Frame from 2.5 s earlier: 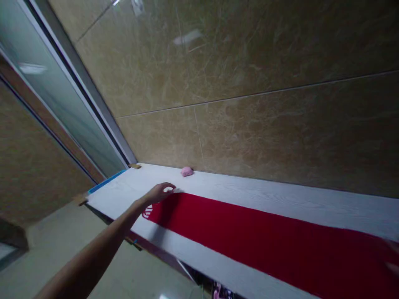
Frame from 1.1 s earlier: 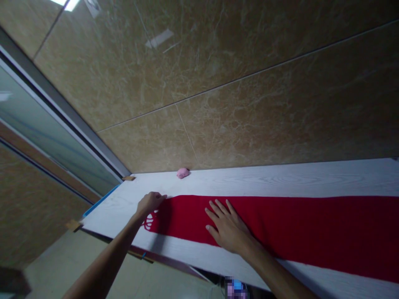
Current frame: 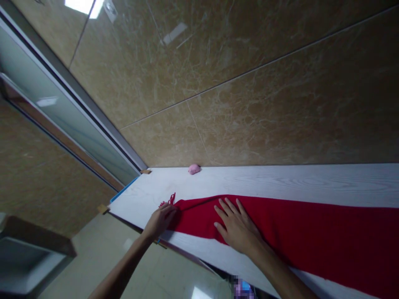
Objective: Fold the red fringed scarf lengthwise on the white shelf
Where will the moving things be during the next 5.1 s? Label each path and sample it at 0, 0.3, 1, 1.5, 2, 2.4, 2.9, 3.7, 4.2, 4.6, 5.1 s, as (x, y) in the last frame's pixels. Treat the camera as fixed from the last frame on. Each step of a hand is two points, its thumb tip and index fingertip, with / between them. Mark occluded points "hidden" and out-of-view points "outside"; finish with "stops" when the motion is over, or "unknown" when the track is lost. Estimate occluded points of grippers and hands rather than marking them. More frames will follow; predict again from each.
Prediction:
red fringed scarf: (281, 233) (283, 233) (288, 235) (284, 234) (287, 233) (288, 234) (289, 234) (286, 234) (288, 234) (288, 234) (285, 234)
left hand: (174, 211)/(179, 209) (175, 210)/(182, 202) (177, 188)/(178, 189) (179, 206)/(175, 202) (176, 204)/(176, 205) (169, 198)/(172, 199) (174, 187)/(177, 183) (170, 193)/(172, 189) (183, 199)/(181, 195) unknown

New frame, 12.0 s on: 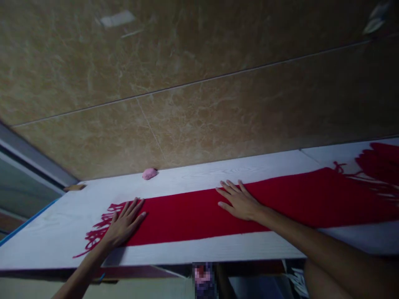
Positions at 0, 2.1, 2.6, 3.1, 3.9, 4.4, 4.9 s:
right hand: (219, 205)/(217, 190) outside unknown

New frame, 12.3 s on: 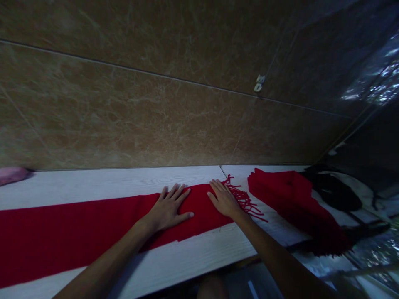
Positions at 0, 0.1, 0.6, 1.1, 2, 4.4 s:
left hand: (194, 215)/(189, 190) (194, 214)/(189, 190) (194, 215)/(195, 192) (39, 234)/(52, 216) (161, 227)/(163, 203) (227, 195)/(226, 186)
right hand: (208, 193)/(209, 183) (208, 193)/(209, 183) (213, 194)/(215, 184) (208, 202)/(209, 188) (166, 220)/(169, 200) unknown

